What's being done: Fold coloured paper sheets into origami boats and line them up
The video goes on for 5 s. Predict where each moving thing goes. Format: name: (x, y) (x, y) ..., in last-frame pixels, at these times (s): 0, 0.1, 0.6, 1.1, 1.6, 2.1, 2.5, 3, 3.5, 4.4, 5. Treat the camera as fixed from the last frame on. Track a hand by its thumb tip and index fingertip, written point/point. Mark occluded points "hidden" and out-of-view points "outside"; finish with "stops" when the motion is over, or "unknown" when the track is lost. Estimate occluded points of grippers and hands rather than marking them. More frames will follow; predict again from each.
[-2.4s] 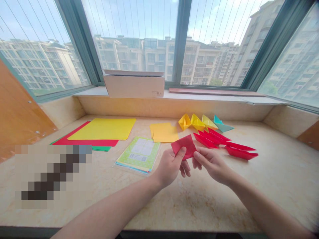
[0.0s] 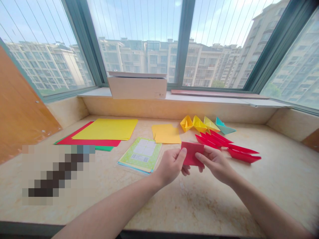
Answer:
red folded origami paper: (192, 153) (192, 153) (193, 154) (193, 154) (189, 156) (186, 156) (184, 155) (185, 157) (187, 153) (188, 155) (190, 160)
left hand: (188, 149)/(189, 162) (189, 149)/(189, 156) (189, 150)/(190, 149) (192, 155)/(188, 148) (193, 158)/(193, 165) (192, 161)/(190, 166) (193, 160)/(189, 163) (194, 161)/(190, 167) (189, 153)/(185, 163) (187, 151)/(184, 165) (188, 152)/(184, 167)
right hand: (195, 155)/(191, 153) (196, 154)/(191, 152) (202, 153)/(196, 150) (202, 151)/(195, 148) (195, 154)/(191, 155) (193, 155)/(193, 162) (190, 155)/(193, 162) (189, 162)/(188, 166) (192, 154)/(191, 165) (191, 153)/(187, 161) (193, 153)/(190, 166)

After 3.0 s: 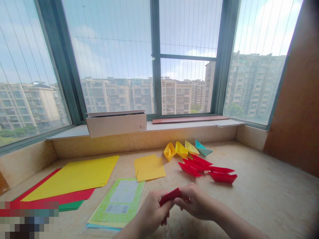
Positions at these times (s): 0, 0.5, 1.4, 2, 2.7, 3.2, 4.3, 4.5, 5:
red folded origami paper: (170, 196) (170, 190) (172, 193) (174, 199) (170, 189) (171, 184) (167, 189) (170, 191) (172, 192)
left hand: (178, 199)/(177, 208) (172, 190)/(171, 204) (170, 189)/(170, 207) (170, 189)/(170, 210) (168, 186)/(169, 201) (166, 183)/(167, 198) (173, 191)/(172, 192) (172, 189)/(173, 194) (174, 194)/(174, 185)
right hand: (175, 201)/(176, 207) (175, 190)/(178, 204) (174, 190)/(173, 201) (175, 189)/(177, 207) (175, 184)/(175, 197) (175, 184)/(176, 197) (174, 198)/(182, 209) (176, 194)/(182, 200) (177, 189)/(175, 185)

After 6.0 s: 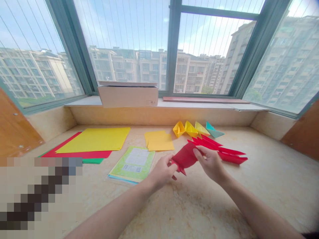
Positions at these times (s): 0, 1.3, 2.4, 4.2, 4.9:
red folded origami paper: (185, 157) (178, 150) (177, 168) (179, 165) (178, 163)
left hand: (179, 167)/(182, 163) (178, 160)/(182, 154) (174, 169)/(179, 167) (167, 167)/(179, 164) (173, 166)/(175, 169)
right hand: (194, 150)/(191, 154) (189, 159)/(182, 154) (183, 163)/(183, 164) (187, 166)/(186, 169) (181, 168)/(181, 168)

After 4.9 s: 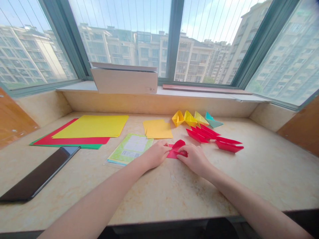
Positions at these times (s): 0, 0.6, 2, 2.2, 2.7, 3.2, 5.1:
right hand: (178, 155)/(178, 155) (176, 156)/(177, 158) (175, 157)/(171, 154) (176, 156)/(172, 154) (176, 158)/(172, 155) (179, 156)/(178, 152) (190, 154)/(178, 147)

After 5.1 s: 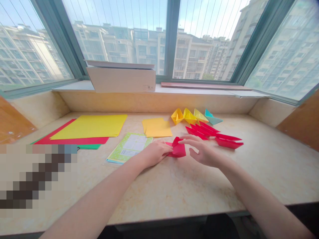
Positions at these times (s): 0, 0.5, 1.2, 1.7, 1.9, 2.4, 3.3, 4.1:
right hand: (189, 151)/(177, 145) (183, 157)/(180, 158) (178, 159)/(178, 161) (176, 156)/(176, 157) (177, 156)/(176, 156) (177, 157)/(176, 156) (179, 159)/(177, 159) (179, 158)/(177, 159)

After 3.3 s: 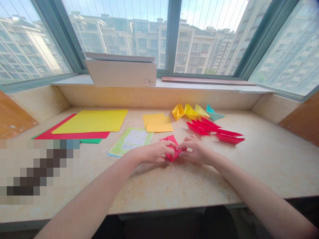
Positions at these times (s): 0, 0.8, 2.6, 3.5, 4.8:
red folded origami paper: (171, 149) (172, 147) (170, 147) (173, 145) (183, 134)
right hand: (179, 154)/(177, 153) (179, 153)/(177, 153) (179, 149)/(178, 146) (179, 151)/(178, 132) (190, 134)/(188, 134)

